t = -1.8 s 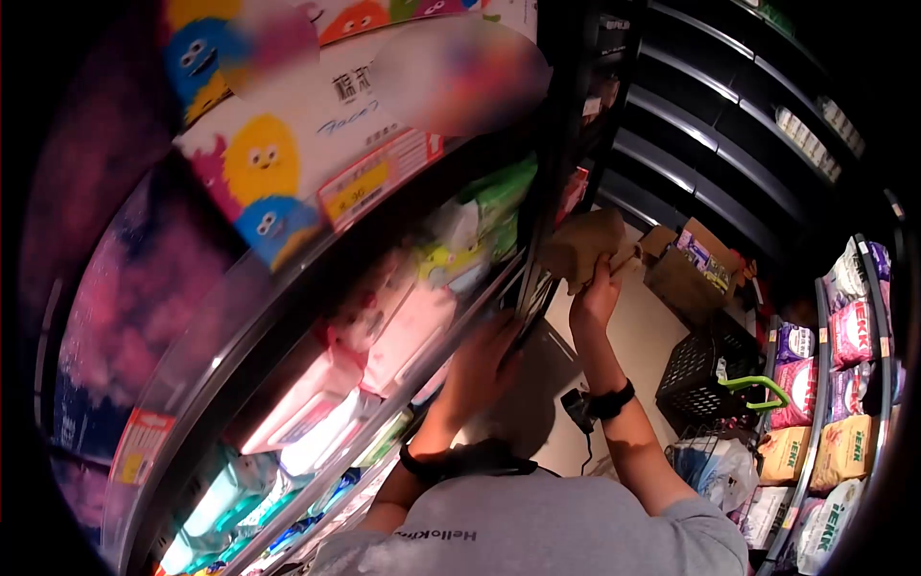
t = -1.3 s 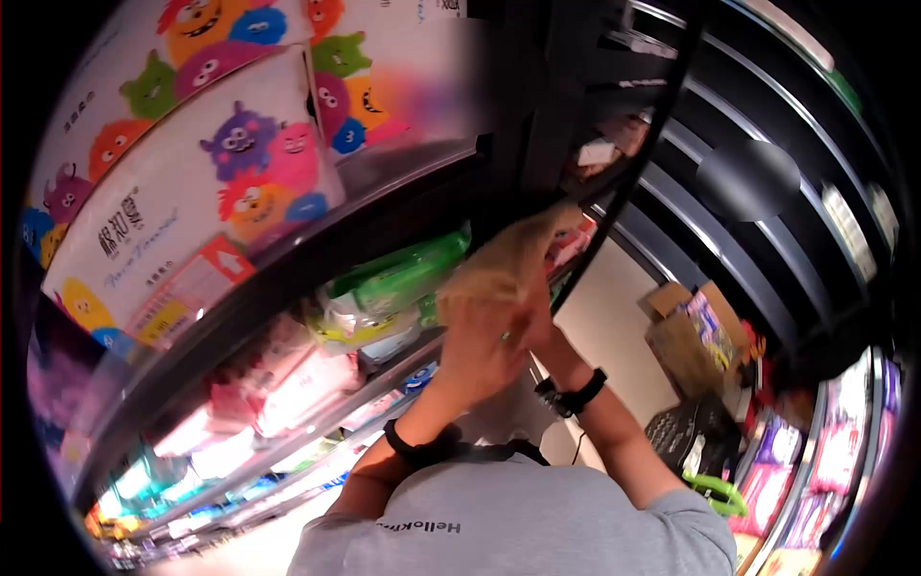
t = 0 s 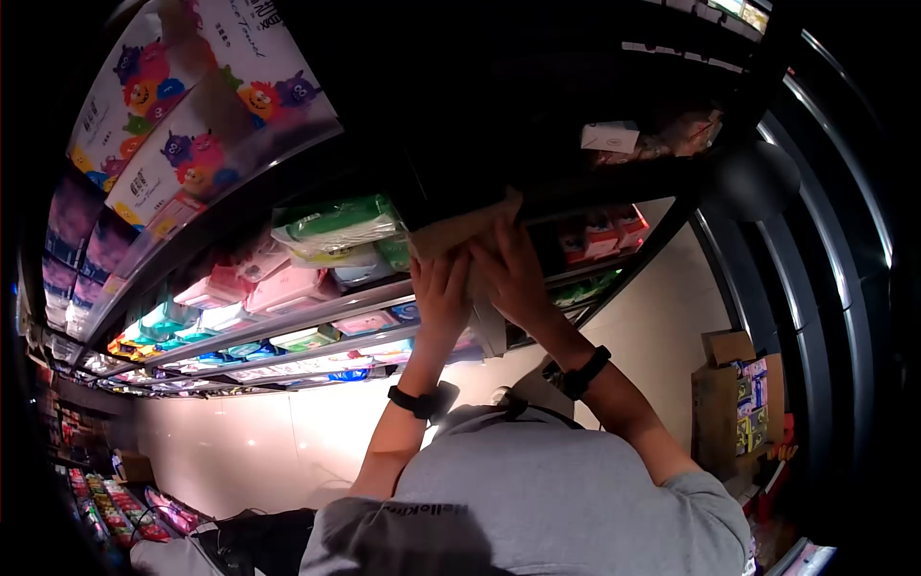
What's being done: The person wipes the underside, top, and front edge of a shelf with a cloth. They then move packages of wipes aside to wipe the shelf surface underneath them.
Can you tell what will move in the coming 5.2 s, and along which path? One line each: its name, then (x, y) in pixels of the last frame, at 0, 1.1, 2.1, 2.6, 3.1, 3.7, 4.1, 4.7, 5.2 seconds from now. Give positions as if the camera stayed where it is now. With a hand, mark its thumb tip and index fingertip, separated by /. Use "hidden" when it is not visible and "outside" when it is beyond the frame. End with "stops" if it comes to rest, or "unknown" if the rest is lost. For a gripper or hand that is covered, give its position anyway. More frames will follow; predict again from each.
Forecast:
tan cleaning cloth: (463, 233) (551, 213) (723, 197) (767, 179) (696, 183) (690, 223) (642, 201) (588, 200) (562, 209)
left hand: (461, 274)/(463, 242) (554, 262)/(562, 219) (712, 211)/(741, 182) (783, 220)/(797, 212) (687, 216)/(707, 193) (683, 228)/(706, 210) (627, 228)/(645, 203) (591, 229)/(590, 195) (561, 239)/(556, 202)
right hand: (480, 269)/(466, 238) (561, 254)/(567, 219) (705, 208)/(722, 181) (743, 197)/(763, 186) (687, 223)/(697, 196) (686, 243)/(692, 220) (641, 237)/(642, 211) (593, 243)/(587, 218) (569, 245)/(556, 221)

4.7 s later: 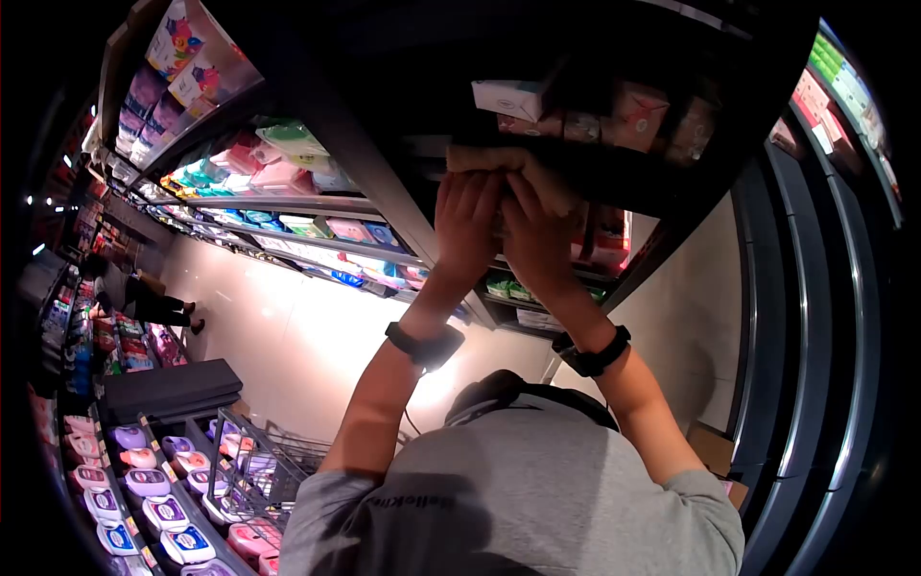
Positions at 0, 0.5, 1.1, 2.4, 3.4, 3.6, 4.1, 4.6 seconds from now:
tan cleaning cloth: (507, 173) (476, 174) (442, 191) (338, 121) (397, 176) (403, 192) (403, 197) (364, 219)
left hand: (503, 205)/(499, 165) (463, 203)/(460, 162) (376, 219)/(385, 209) (348, 158)/(314, 120) (403, 209)/(383, 174) (408, 229)/(392, 190) (415, 234)/(396, 199) (367, 243)/(355, 209)
right hand: (504, 222)/(498, 191) (477, 214)/(468, 185) (419, 229)/(425, 206) (369, 168)/(331, 128) (399, 215)/(385, 179) (400, 229)/(391, 194) (409, 231)/(390, 200) (377, 244)/(360, 216)

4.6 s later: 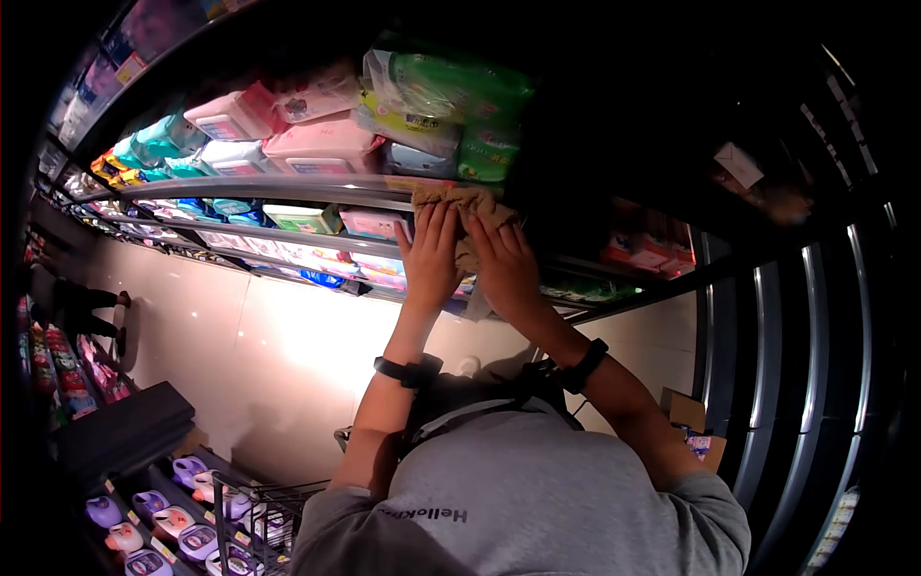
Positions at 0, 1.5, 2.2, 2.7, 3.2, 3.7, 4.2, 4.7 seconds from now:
tan cleaning cloth: (465, 219) (586, 150) (628, 190) (658, 201) (742, 247) (693, 228) (662, 226) (684, 230)
left hand: (455, 249)/(452, 204) (563, 203)/(572, 148) (614, 231)/(628, 194) (662, 236)/(662, 200) (734, 285)/(747, 259) (644, 189)/(666, 150) (671, 204)/(685, 157) (681, 197)/(684, 159)
right hand: (485, 252)/(473, 216) (581, 205)/(592, 151) (643, 232)/(654, 199) (662, 237)/(677, 201) (734, 264)/(757, 241) (688, 249)/(728, 214) (657, 244)/(677, 207) (682, 251)/(712, 212)

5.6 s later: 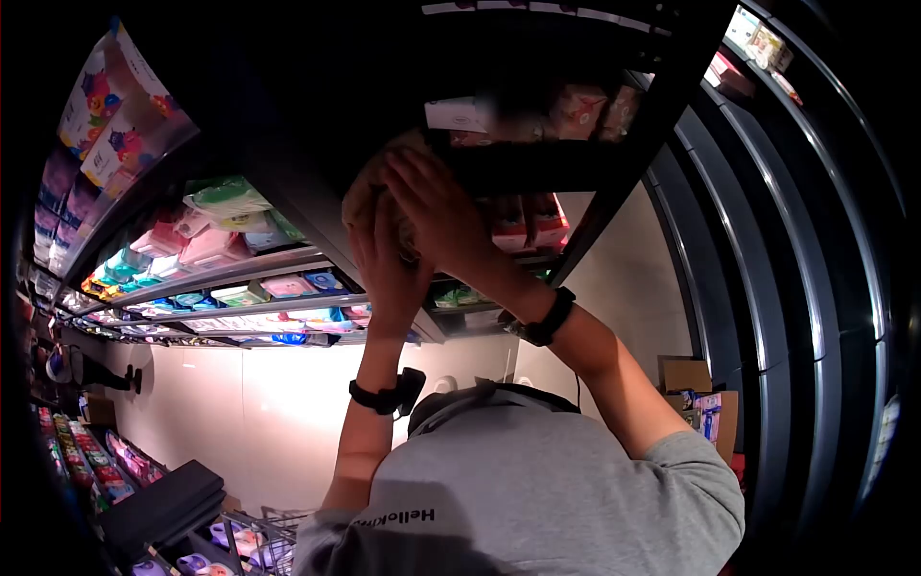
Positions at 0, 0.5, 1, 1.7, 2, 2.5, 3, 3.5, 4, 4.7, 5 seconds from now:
tan cleaning cloth: (381, 187) (555, 174) (486, 189) (326, 209) (269, 126) (298, 154) hidden hidden hidden hidden hidden
left hand: (439, 238)/(386, 194) (543, 220)/(562, 172) (487, 230)/(492, 192) (347, 243)/(328, 210) (296, 174)/(268, 133) (321, 207)/(294, 160) unknown
right hand: (408, 207)/(388, 169) (559, 217)/(567, 173) (496, 234)/(499, 188) (343, 244)/(325, 210) (289, 175)/(264, 125) (303, 201)/(292, 148) unknown

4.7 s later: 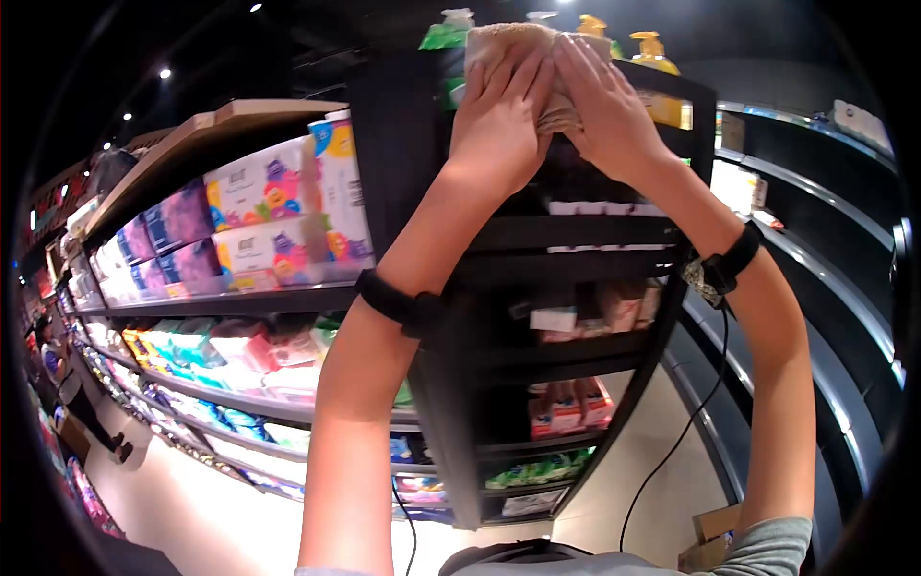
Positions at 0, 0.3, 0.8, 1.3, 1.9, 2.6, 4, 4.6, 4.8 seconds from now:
tan cleaning cloth: (541, 69) (642, 85) (701, 170) (623, 236) (455, 244) (536, 251) (528, 381) (443, 401) (449, 400)
left hand: (549, 117)/(556, 53) (637, 127)/(649, 76) (691, 205)/(718, 176) (605, 279)/(629, 247) (428, 287)/(447, 247) (525, 305)/(533, 257) (518, 413)/(525, 382) (426, 421)/(415, 398) (435, 429)/(427, 405)
right hand: (568, 111)/(562, 44) (655, 129)/(657, 68) (710, 215)/(721, 164) (617, 291)/(632, 237) (455, 299)/(456, 234) (554, 291)/(542, 252) (545, 420)/(535, 382) (452, 432)/(442, 403) (453, 428)/(444, 401)

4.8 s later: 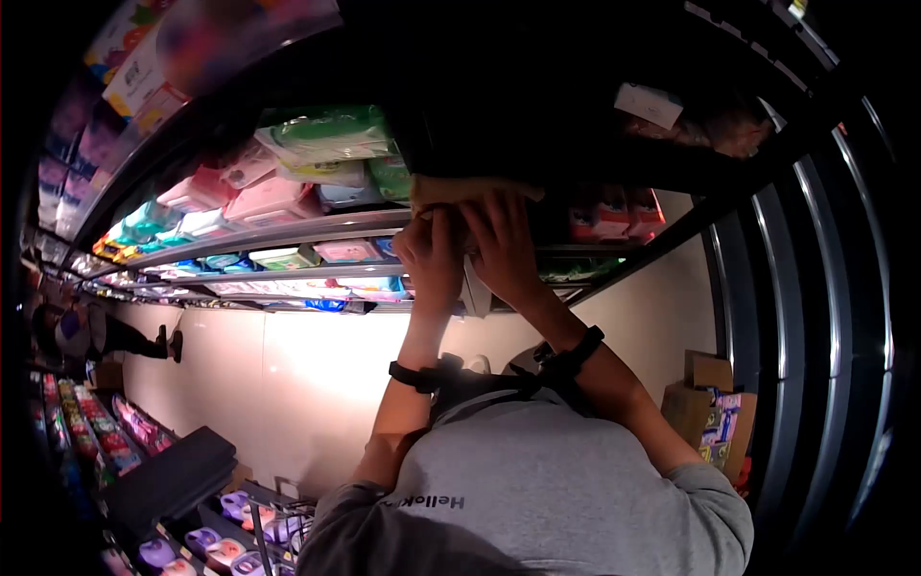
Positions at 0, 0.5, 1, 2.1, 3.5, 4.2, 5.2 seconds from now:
tan cleaning cloth: (469, 194) (474, 207) (476, 189) (745, 167) (706, 116) (731, 142) (782, 192)
left hand: (450, 234)/(439, 204) (464, 233)/(460, 205) (472, 224)/(464, 191) (749, 199)/(761, 178) (710, 143)/(721, 105) (744, 163)/(742, 132) (785, 189)/(793, 172)
right hand: (475, 234)/(464, 199) (482, 244)/(471, 216) (480, 230)/(471, 194) (749, 218)/(764, 179) (708, 129)/(710, 109) (729, 162)/(732, 142) (768, 205)/(779, 185)

